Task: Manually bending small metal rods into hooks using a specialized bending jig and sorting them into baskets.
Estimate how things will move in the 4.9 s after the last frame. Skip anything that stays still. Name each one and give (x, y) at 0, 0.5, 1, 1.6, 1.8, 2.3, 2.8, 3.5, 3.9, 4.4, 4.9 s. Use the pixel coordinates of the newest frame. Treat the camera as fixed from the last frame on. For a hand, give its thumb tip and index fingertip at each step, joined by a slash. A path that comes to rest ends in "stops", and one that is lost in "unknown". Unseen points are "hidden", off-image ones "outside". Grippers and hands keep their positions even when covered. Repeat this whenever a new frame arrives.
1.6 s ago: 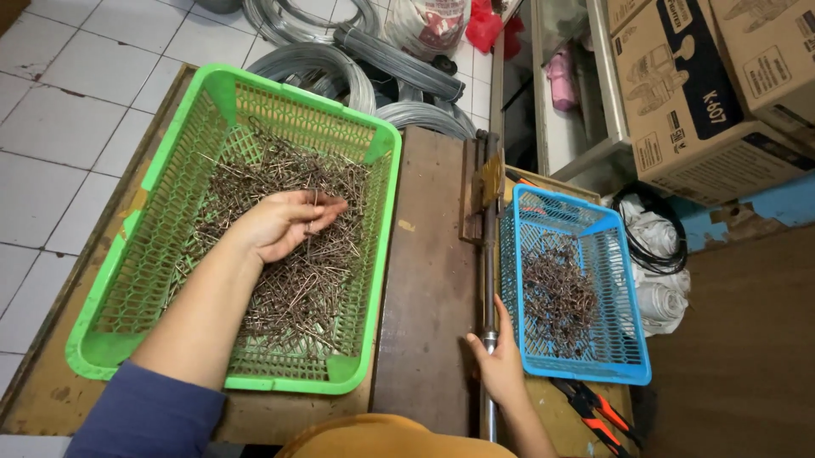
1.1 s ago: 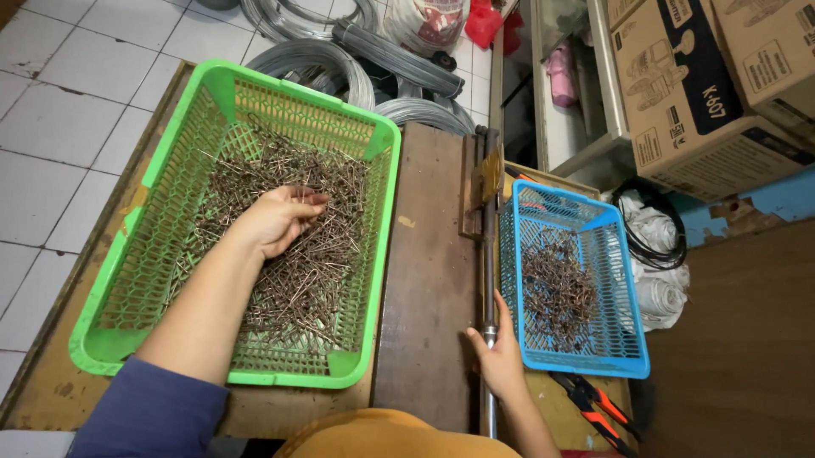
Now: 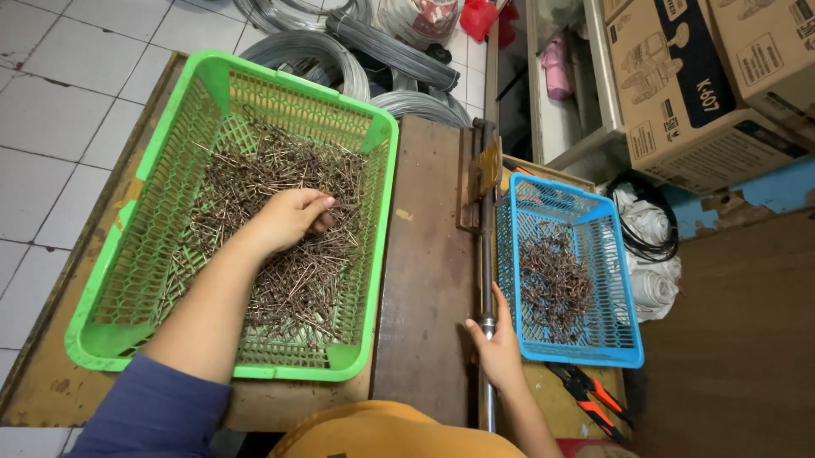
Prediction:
long steel jig lever with chrome handle: (486, 293) (486, 293) (486, 293) (486, 293) (486, 293) (486, 293) (486, 293) (489, 302) (525, 292) (579, 256) (583, 254)
small bent copper-colored rod: hidden hidden hidden hidden hidden hidden hidden hidden (454, 199) (470, 184) (470, 182)
left hand: (332, 203)/(338, 216) (329, 199)/(335, 202) (329, 216)/(331, 204) (344, 245)/(344, 226) (352, 248)/(351, 230) (358, 233)/(360, 230) (307, 234)/(305, 226) (299, 231)/(304, 215) (405, 208)/(414, 198) (430, 188)/(435, 183) (431, 185)/(435, 181)
right hand: (469, 320)/(494, 283) (471, 316)/(495, 280) (470, 323)/(496, 283) (465, 325)/(494, 286) (466, 325)/(494, 287) (466, 324)/(493, 284) (466, 326)/(495, 286) (465, 331)/(495, 281) (505, 332)/(523, 277) (560, 293)/(560, 247) (561, 292)/(556, 235)

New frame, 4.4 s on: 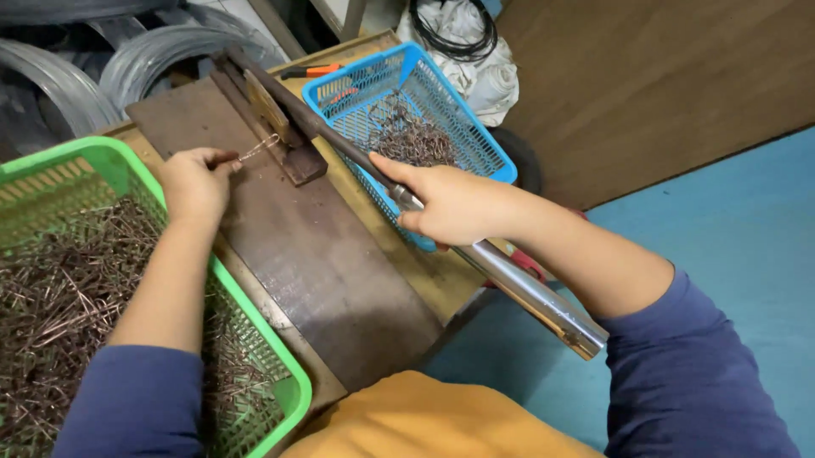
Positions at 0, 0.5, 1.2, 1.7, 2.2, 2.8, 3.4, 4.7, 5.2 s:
long steel jig lever with chrome handle: (392, 187) (393, 185) (393, 187) (387, 208) (373, 227) (371, 225) (365, 218) stops
small bent copper-colored rod: (257, 149) (256, 146) (259, 138) (284, 131) (290, 122) (288, 123) (288, 123) hidden hidden
left hand: (235, 164)/(235, 155) (232, 160)/(232, 152) (238, 155)/(235, 148) (269, 141)/(264, 133) (268, 142)/(262, 130) (251, 146)/(224, 117) (406, 204)/(405, 167) stops
right hand: (408, 217)/(383, 162) (408, 215)/(370, 153) (408, 216)/(370, 154) (403, 242)/(372, 180) (382, 266)/(366, 212) (384, 265)/(375, 209) (356, 257)/(369, 232) (383, 265)/(383, 246) (375, 259)/(377, 247)

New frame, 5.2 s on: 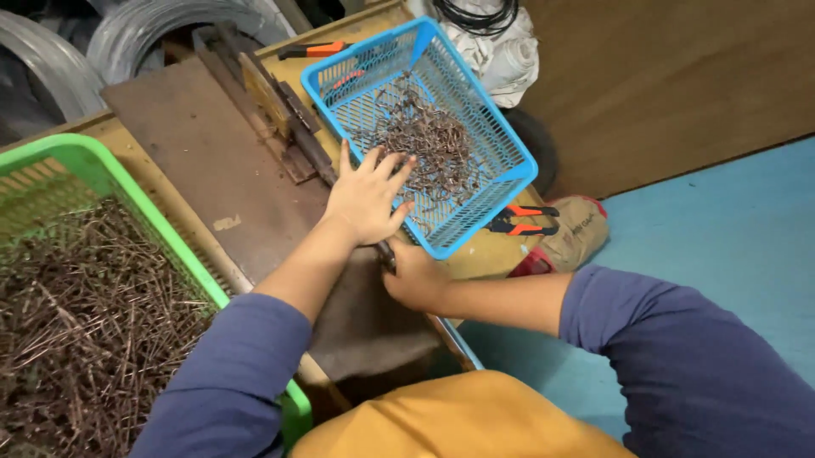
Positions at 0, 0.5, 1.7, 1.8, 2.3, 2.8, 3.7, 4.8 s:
long steel jig lever with chrome handle: (367, 226) (367, 228) (373, 232) (371, 230) (367, 231) (371, 232) (403, 208) (374, 240)
small bent copper-colored rod: hidden hidden hidden hidden hidden (268, 132) (278, 175) hidden
left hand: (413, 204)/(413, 161) (424, 227)/(416, 168) (433, 194)/(408, 138) (428, 200)/(405, 149) (247, 130)/(211, 106) (252, 133)/(244, 132) (265, 172)/(260, 167) (259, 183)/(215, 120)
right hand: (381, 269)/(384, 255) (376, 263)/(381, 248) (379, 271)/(381, 238) (370, 267)/(375, 228) (374, 271)/(374, 239) (375, 276)/(378, 225) (395, 257)/(398, 143) (378, 276)/(378, 229)

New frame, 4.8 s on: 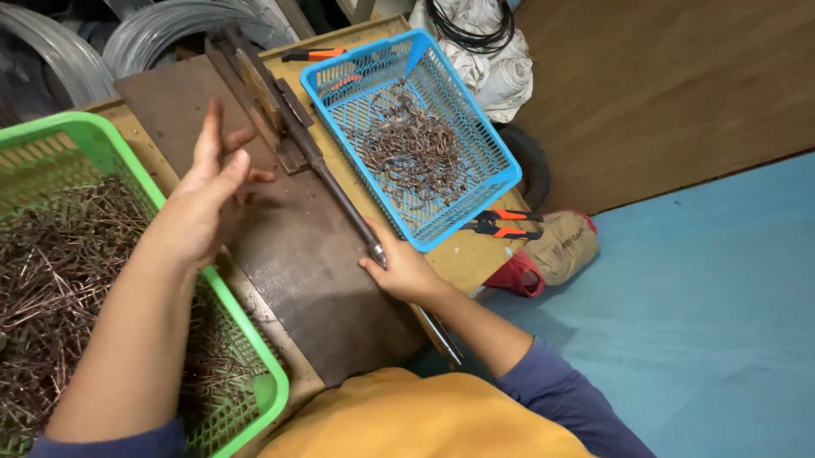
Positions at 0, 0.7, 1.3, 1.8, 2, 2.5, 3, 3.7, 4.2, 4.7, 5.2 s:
left hand: (248, 149)/(211, 97) (157, 278)/(21, 235) (200, 315)/(95, 258) (192, 299)/(133, 259) (184, 300)/(140, 263) (176, 303)/(139, 263) (172, 307)/(121, 270) (113, 285)/(115, 274) (110, 281)/(114, 265) (72, 269)/(45, 239) (95, 273)/(82, 233)
right hand: (363, 262)/(365, 218) (367, 261)/(367, 205) stops

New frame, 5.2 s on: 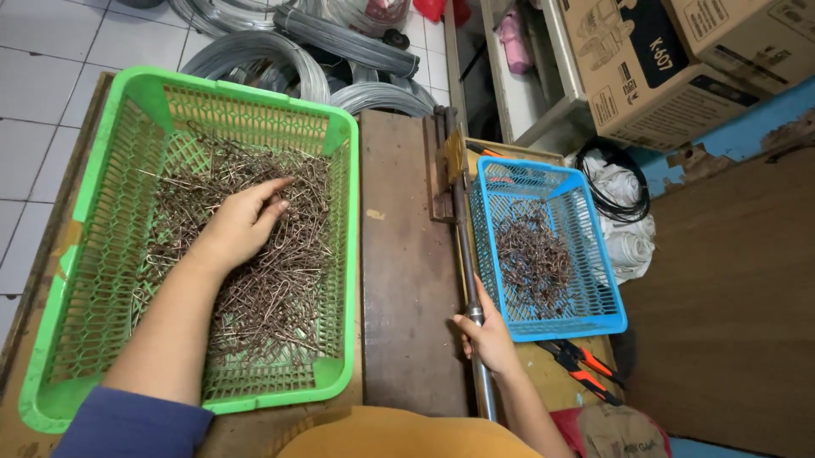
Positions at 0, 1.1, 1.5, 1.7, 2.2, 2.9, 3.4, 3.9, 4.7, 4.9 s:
long steel jig lever with chrome handle: (470, 282) (470, 282) (471, 282) (470, 283) (469, 283) (474, 291) (483, 287) (515, 275) (504, 276) (501, 276)
small bent copper-colored rod: hidden hidden hidden hidden (294, 199) (341, 204) (414, 196) (423, 181) (438, 183) (438, 184)
left hand: (284, 205)/(293, 178) (282, 204)/(292, 195) (277, 214)/(282, 202) (281, 214)/(286, 200) (288, 220)/(285, 199) (317, 218)/(321, 203) (402, 211)/(401, 198) (411, 185)/(420, 178) (420, 180)/(417, 176) (420, 180)/(417, 176)
right hand: (455, 319)/(476, 274) (456, 317)/(474, 276) (457, 318)/(475, 276) (456, 318)/(475, 276) (455, 317)/(474, 275) (452, 324)/(478, 276) (462, 328)/(481, 278) (498, 312)/(505, 258) (475, 319)/(492, 268) (477, 318)/(490, 270)

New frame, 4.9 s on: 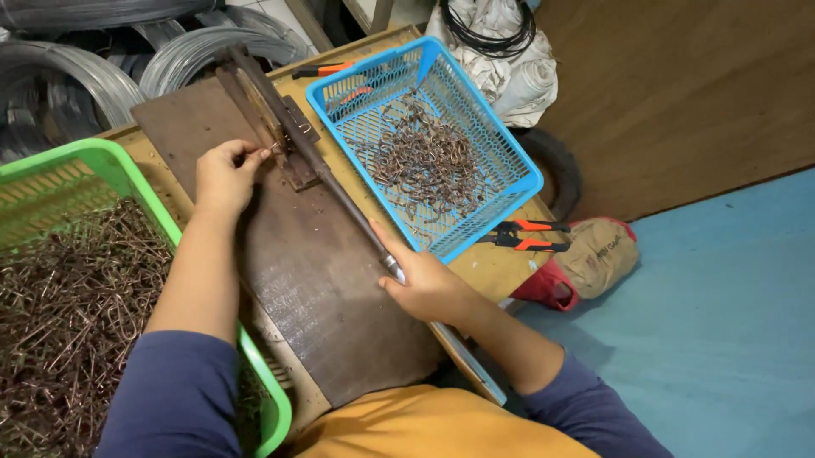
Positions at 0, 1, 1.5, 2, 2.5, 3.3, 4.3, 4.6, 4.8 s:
left hand: (264, 149)/(259, 146) (271, 149)/(267, 146) (272, 149)/(269, 146) (272, 149)/(268, 146) (286, 140)/(265, 116) (416, 221)/(417, 195) (406, 223)/(416, 193) stops
right hand: (380, 285)/(372, 222) (364, 289)/(355, 224) (367, 291)/(359, 228) (370, 287)/(362, 224) (369, 280)/(362, 217) (369, 284)/(382, 270) (379, 280)/(391, 281) (376, 278)/(388, 275) (378, 280)/(389, 273)

